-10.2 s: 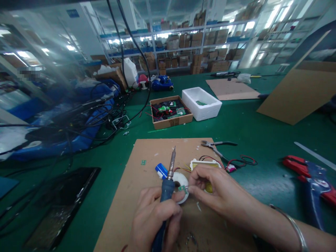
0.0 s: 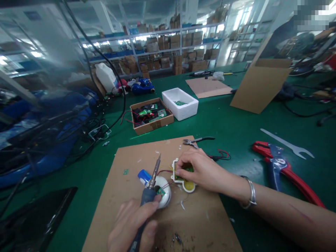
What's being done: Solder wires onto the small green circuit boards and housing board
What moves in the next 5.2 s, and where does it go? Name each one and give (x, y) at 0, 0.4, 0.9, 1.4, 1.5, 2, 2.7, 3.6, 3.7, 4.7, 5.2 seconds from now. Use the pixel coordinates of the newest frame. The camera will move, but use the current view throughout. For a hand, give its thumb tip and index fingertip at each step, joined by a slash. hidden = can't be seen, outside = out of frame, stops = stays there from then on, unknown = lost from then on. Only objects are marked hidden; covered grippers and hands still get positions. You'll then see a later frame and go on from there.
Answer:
blue-handled soldering iron: (148, 196) (148, 196) (136, 200) (144, 202) (154, 197) (153, 193) (154, 192) (140, 184) (141, 178) (140, 166) (138, 171)
left hand: (154, 220)/(159, 205) (154, 217)/(159, 204) (147, 220)/(151, 205) (156, 221)/(161, 208) (158, 211)/(166, 205) (158, 204)/(165, 204) (157, 205)/(165, 206) (154, 200)/(152, 198) (155, 197)/(153, 193) (150, 178)/(148, 172) (149, 184)/(148, 177)
right hand: (176, 171)/(179, 174) (181, 165)/(183, 168) (187, 175)/(185, 177) (185, 180)/(186, 180) (185, 179)/(186, 180) (187, 179)/(186, 180) (187, 182)/(187, 182) (185, 182)/(189, 181) (185, 182)/(187, 182) (184, 181)/(184, 182) (187, 179)/(189, 182)

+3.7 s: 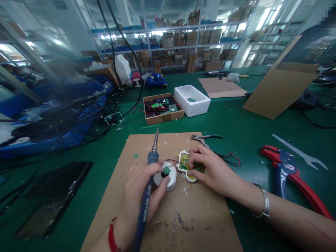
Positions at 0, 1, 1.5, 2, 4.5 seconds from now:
blue-handled soldering iron: (153, 160) (152, 150) (151, 154) (151, 154) (131, 180)
left hand: (164, 178)/(163, 174) (160, 162)/(158, 156) (159, 166)/(159, 161) (160, 170)/(160, 163) (143, 193)/(148, 185)
right hand: (191, 171)/(193, 171) (190, 170)/(190, 171) (194, 168)/(195, 171) (190, 169)/(195, 173) (180, 179)/(180, 182)

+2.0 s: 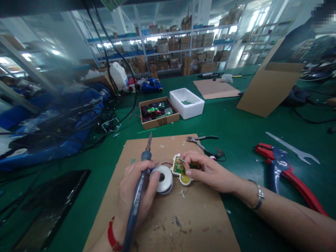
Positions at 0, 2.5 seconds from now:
blue-handled soldering iron: (145, 159) (125, 186)
left hand: (155, 174)/(154, 167) (138, 198)/(142, 190)
right hand: (184, 172)/(190, 175) (175, 182)/(174, 185)

